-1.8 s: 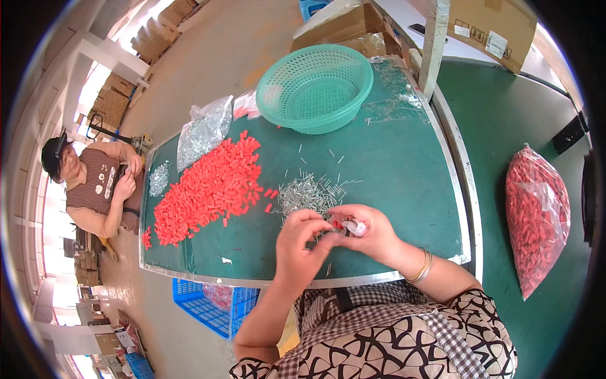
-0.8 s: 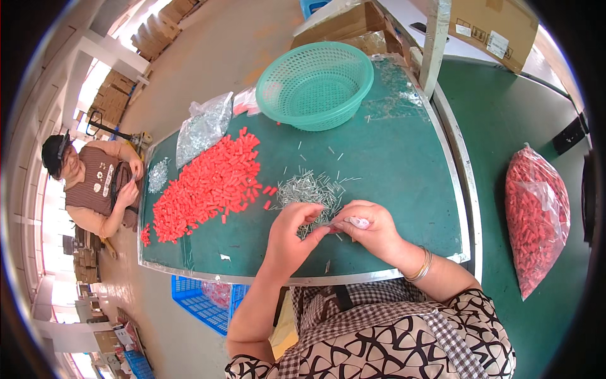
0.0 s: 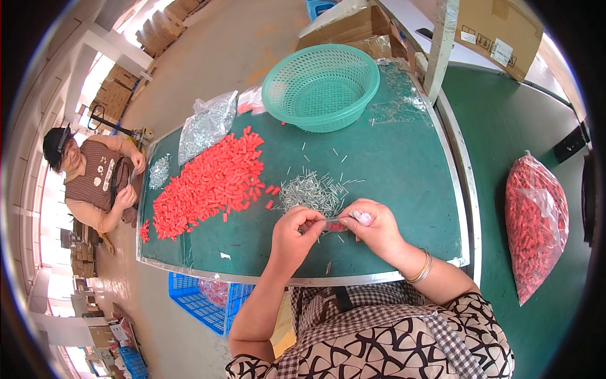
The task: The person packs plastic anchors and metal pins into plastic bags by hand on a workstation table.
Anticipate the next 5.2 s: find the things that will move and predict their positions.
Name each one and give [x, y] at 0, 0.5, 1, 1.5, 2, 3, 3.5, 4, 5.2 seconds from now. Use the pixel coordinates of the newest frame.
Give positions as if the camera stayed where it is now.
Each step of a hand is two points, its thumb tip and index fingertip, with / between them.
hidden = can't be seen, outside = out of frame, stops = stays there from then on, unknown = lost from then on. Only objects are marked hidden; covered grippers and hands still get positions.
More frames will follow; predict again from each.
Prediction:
small clear bag with red anchors and pins: [334, 225] [333, 228] [329, 234] [218, 326] hidden hidden hidden hidden hidden
bundle of empty small plastic bags: [361, 218] [358, 223] [356, 223] [368, 213] [377, 196] [376, 215] [382, 221] [381, 222] [365, 203]
handful of metal pins: hidden hidden hidden hidden hidden hidden hidden [217, 127] [219, 154]
left hand: [322, 225]/[320, 220] [325, 226]/[323, 223] [320, 241]/[318, 239] [209, 322]/[209, 319] [182, 229]/[187, 222] [226, 135]/[219, 115] [228, 137]/[228, 120] [220, 133]/[221, 119] [211, 140]/[214, 136]
right hand: [343, 223]/[341, 221] [342, 227]/[341, 224] [338, 230]/[338, 229] [352, 219]/[353, 219] [361, 196]/[361, 201] [358, 223]/[356, 221] [364, 230]/[361, 226] [363, 230]/[359, 227] [347, 209]/[346, 209]

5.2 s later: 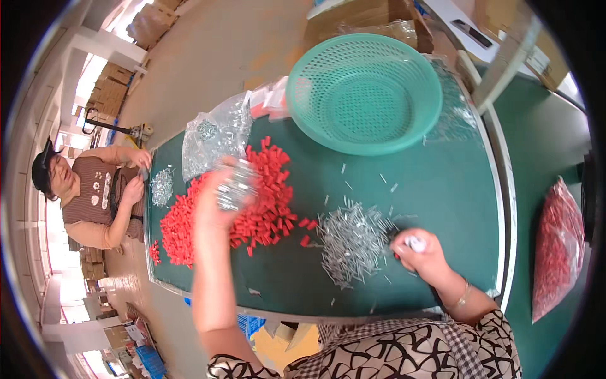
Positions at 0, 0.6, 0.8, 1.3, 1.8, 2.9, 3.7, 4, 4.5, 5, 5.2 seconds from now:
bundle of empty small plastic bags: [416, 244] [417, 236] [427, 236] [431, 200] [387, 204] [400, 264] [402, 258] [404, 260] [429, 235] [417, 249] [416, 252]
handful of metal pins: [236, 185] [359, 235] hidden hidden hidden hidden hidden hidden hidden hidden hidden
small empty clear plastic bag: hidden hidden hidden hidden hidden hidden [390, 270] [392, 274] [368, 256] [378, 257] [382, 264]
left hand: [222, 168]/[226, 161] [372, 245]/[362, 220] [344, 274]/[323, 245] [318, 232]/[317, 211] [347, 180]/[345, 163] [391, 265]/[389, 261] [382, 260]/[378, 261] [382, 265]/[379, 264] [349, 250]/[351, 249] [358, 257]/[357, 252] [372, 260]/[367, 245]
right hand: [397, 251]/[395, 250] [398, 239]/[396, 237] [411, 232]/[408, 230] [416, 193]/[411, 191] [384, 203]/[378, 199] [381, 272]/[375, 243] [391, 267]/[375, 243] [397, 268]/[376, 246] [418, 236]/[413, 230] [392, 255]/[392, 249] [394, 257]/[393, 255]

